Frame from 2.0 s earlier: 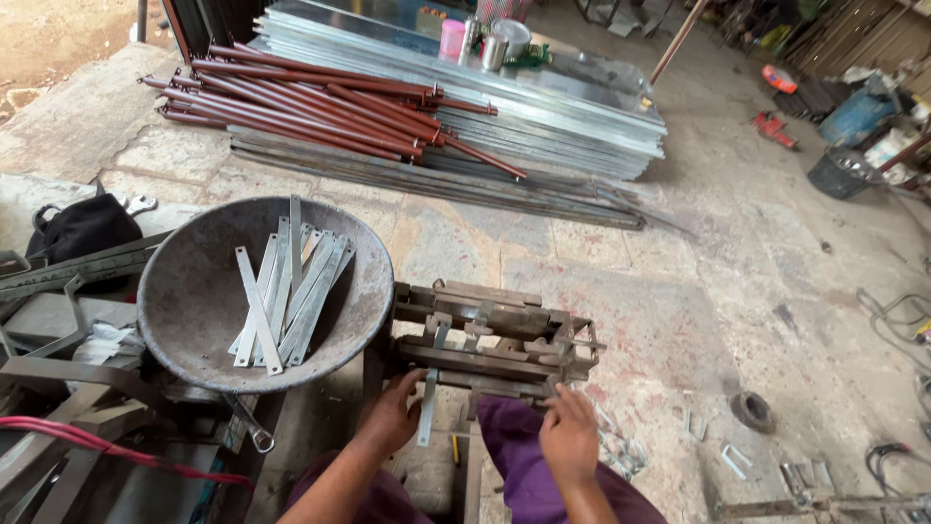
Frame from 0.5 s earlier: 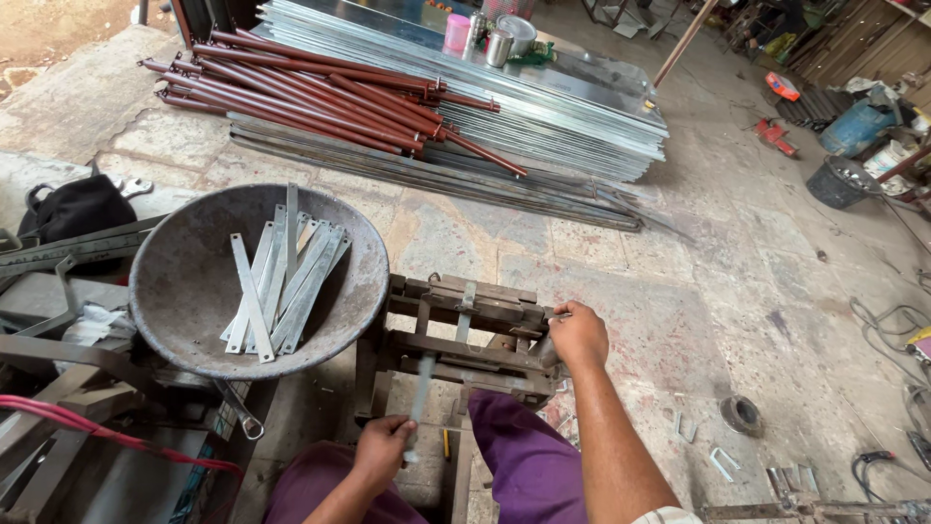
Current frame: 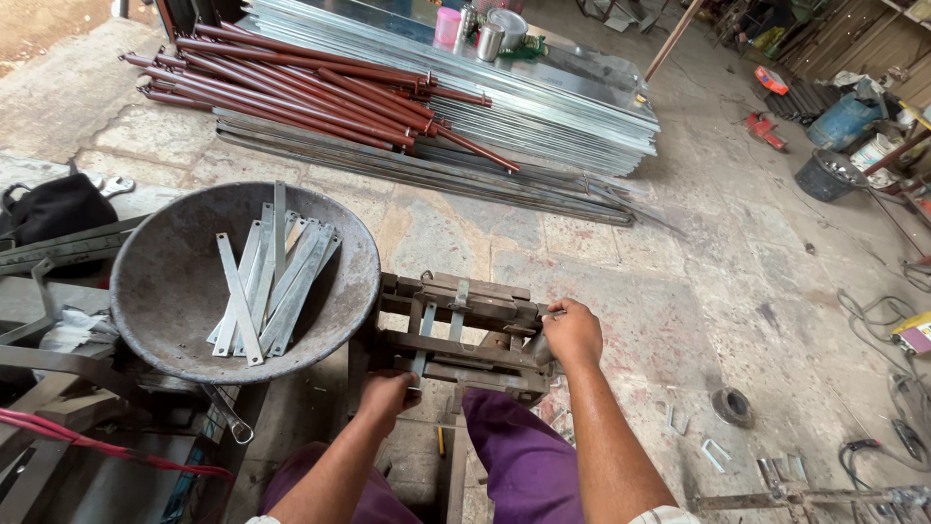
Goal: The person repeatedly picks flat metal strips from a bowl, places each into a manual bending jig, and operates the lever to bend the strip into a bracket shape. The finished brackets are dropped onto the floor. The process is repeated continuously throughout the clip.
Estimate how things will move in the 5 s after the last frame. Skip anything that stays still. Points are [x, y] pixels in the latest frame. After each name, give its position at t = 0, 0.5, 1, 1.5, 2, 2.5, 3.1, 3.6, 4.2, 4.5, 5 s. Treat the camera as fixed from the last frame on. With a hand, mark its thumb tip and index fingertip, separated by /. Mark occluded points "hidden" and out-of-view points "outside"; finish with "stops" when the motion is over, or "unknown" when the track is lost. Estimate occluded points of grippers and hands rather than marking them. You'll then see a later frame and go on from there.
bending jig lever: [541, 344] [543, 344] [552, 339] [549, 337] [541, 343] [539, 344] [546, 344] [541, 342] [546, 341] [544, 341] [547, 361]
flat metal strip: [422, 346] [422, 345] [427, 338] [426, 332] [444, 394] hidden hidden hidden hidden hidden hidden
flat metal strip: hidden hidden hidden hidden hidden hidden [299, 262] [412, 424] [424, 363] [422, 364] [423, 381]
left hand: [413, 374]/[416, 381] [416, 372]/[417, 376] [419, 369]/[420, 373] [426, 379]/[416, 357] [423, 432]/[430, 416] [489, 425]/[497, 420] [295, 296]/[297, 291] [407, 446]/[406, 441] [420, 384]/[417, 370] [420, 386]/[420, 373] [408, 370]/[410, 358]
right hand: [546, 319]/[551, 312] [547, 320]/[552, 313] [545, 362]/[548, 357] [550, 350]/[554, 345] [540, 327]/[544, 316] [542, 326]/[547, 316] [547, 321]/[551, 314] [546, 319]/[551, 311] [547, 318]/[552, 310] [545, 319]/[550, 312] [521, 427]/[517, 421]

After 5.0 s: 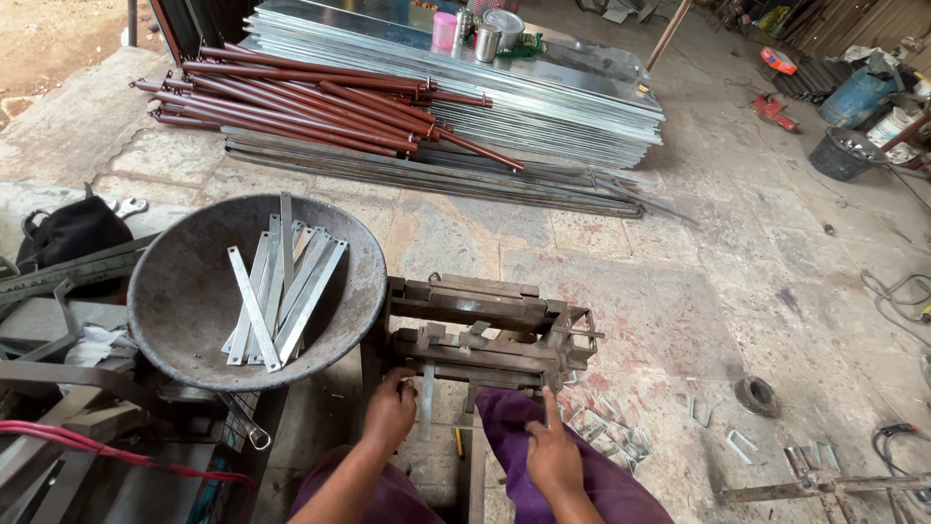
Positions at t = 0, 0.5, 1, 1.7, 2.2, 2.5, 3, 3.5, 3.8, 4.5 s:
bending jig lever: [553, 364] [540, 348] [543, 349] [544, 339] [542, 340] [542, 341] [542, 347] [543, 338] [548, 367] [546, 352]
flat metal strip: [428, 390] [416, 350] [364, 386] [430, 348] [428, 346] [428, 346] [427, 348] [426, 345] [428, 364] [435, 378]
left hand: [412, 381]/[414, 368] [428, 389]/[425, 376] [365, 409]/[365, 387] [428, 371]/[431, 378] [420, 371]/[422, 378] [422, 373]/[422, 378] [423, 375]/[424, 385] [422, 373]/[423, 379] [408, 381]/[406, 373] [429, 406]/[424, 410]
right hand: [530, 433]/[525, 426] [542, 327]/[544, 322] [547, 323]/[550, 317] [547, 311]/[553, 310] [547, 312]/[549, 313] [546, 330]/[549, 329] [544, 323]/[548, 320] [545, 350]/[545, 351] [529, 429]/[529, 422] [544, 333]/[549, 325]

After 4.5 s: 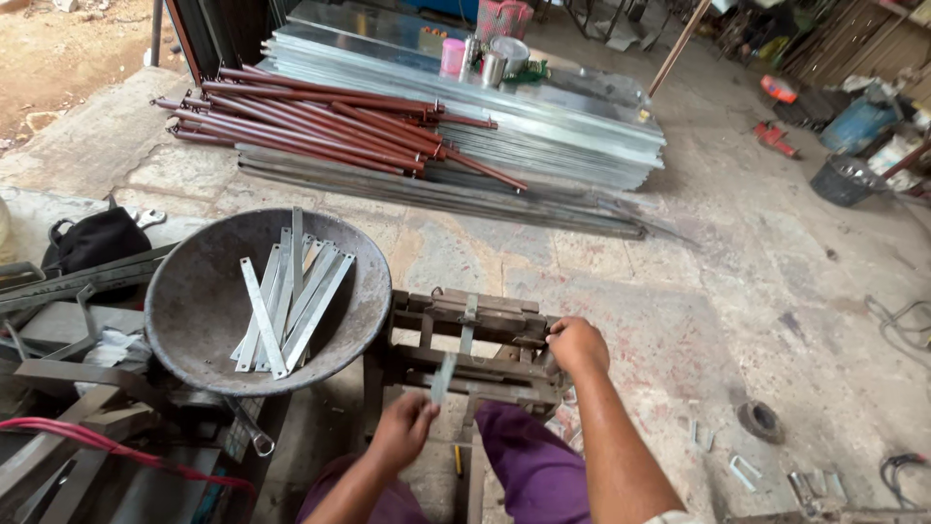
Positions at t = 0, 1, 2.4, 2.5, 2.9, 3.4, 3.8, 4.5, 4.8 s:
flat metal strip: hidden hidden [421, 430] [428, 405] [431, 374] [428, 376] [428, 375] [430, 362] [415, 390]
left hand: [434, 409]/[429, 412] [306, 322]/[308, 319] [422, 438]/[429, 450] [426, 424]/[433, 434] [431, 385]/[434, 387] [430, 386]/[434, 388] [428, 385]/[433, 389] [432, 383]/[433, 373] [410, 408]/[411, 407]
right hand: [548, 341]/[553, 334] [547, 333]/[551, 331] [551, 325]/[556, 323] [550, 324]/[555, 323] [548, 325]/[553, 326] [547, 328]/[552, 329] [546, 387]/[548, 383] [550, 362]/[549, 348] [552, 357]/[549, 332]

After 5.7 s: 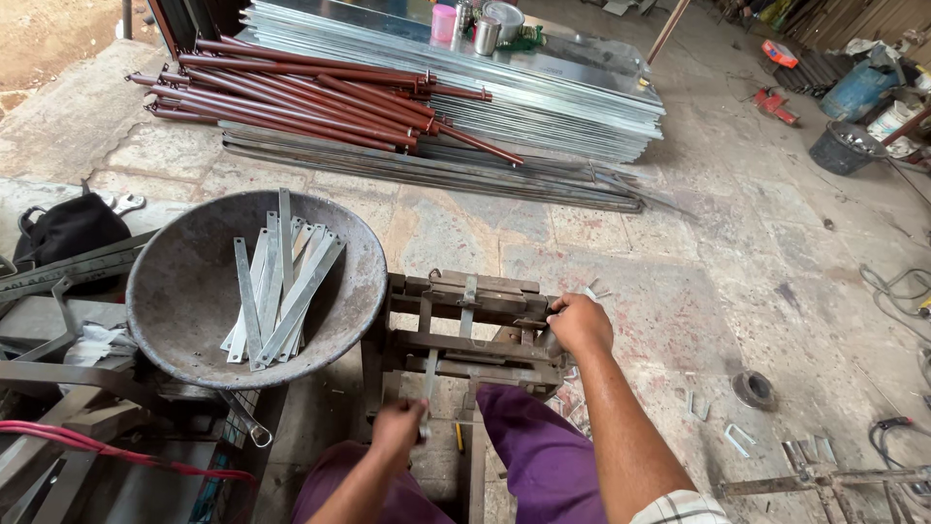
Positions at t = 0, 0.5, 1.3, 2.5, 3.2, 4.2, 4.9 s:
flat metal strip: [428, 390] [431, 346] [434, 342] [444, 373] [512, 428] hidden hidden
flat metal strip: [301, 303] [301, 303] [301, 303] [301, 303] [301, 303] [337, 258] [424, 423]
left hand: [424, 403]/[428, 413] [428, 373]/[424, 379] [431, 370]/[429, 372] [449, 402]/[435, 400] [500, 448]/[491, 452] [321, 303]/[324, 301] [423, 428]/[430, 437]

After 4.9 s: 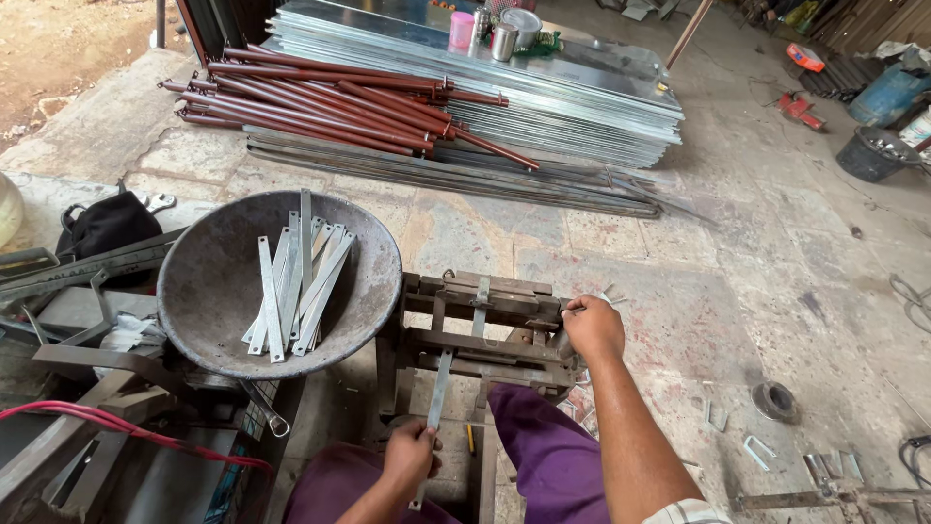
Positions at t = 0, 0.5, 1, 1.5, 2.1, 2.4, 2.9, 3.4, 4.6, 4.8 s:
bending jig lever: [563, 342] [558, 341] [559, 334] [556, 364] [555, 340] [559, 340] [556, 340] [556, 338] [565, 365] [563, 336]
flat metal strip: [433, 422] [441, 359] [439, 359] [432, 388] [421, 380] [424, 388] [429, 385] [444, 343] [448, 360] [445, 336]
left hand: [433, 427]/[440, 436] [439, 369]/[443, 378] [437, 368]/[443, 377] [421, 394]/[426, 364] [414, 404]/[410, 394] [419, 410]/[424, 405] [426, 411]/[428, 412] [439, 368]/[438, 372] [434, 376]/[430, 365] [441, 377]/[436, 359]
right hand: [565, 314]/[569, 311] [562, 316]/[565, 313] [560, 343]/[562, 340] [543, 389]/[551, 382] [557, 314]/[566, 316] [559, 313]/[567, 314] [561, 313]/[566, 314] [562, 310]/[565, 314] [545, 420]/[546, 412] [565, 357]/[568, 356]

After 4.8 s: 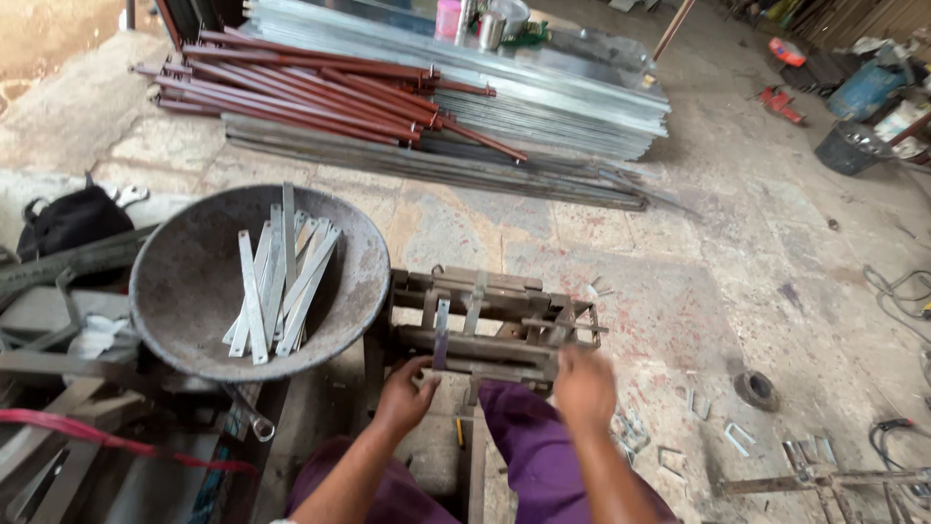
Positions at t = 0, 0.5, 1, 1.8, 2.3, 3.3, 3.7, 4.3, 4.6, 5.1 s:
bending jig lever: [560, 335] [564, 346] [554, 343] [553, 335] [553, 336] [559, 361] [556, 338] [555, 337] stops
flat metal strip: [441, 336] [453, 400] hidden hidden hidden hidden hidden hidden hidden hidden
flat metal strip: hidden hidden hidden [392, 281] [430, 404] [436, 384] [443, 341] [396, 398] [433, 399] [441, 338]
left hand: [437, 378]/[431, 359] [451, 422]/[449, 429] [510, 418]/[517, 406] [377, 348]/[381, 344] [427, 421]/[429, 428] [421, 368]/[421, 364] [448, 376]/[445, 351] [402, 415]/[404, 406] [429, 427]/[425, 443] [429, 366]/[434, 373]
right hand: [563, 356]/[565, 354] [560, 326]/[569, 318] [554, 318]/[561, 313] [554, 311]/[561, 306] [554, 309]/[561, 305] [541, 423]/[531, 416] [560, 318]/[563, 310] [558, 311]/[563, 308] stops

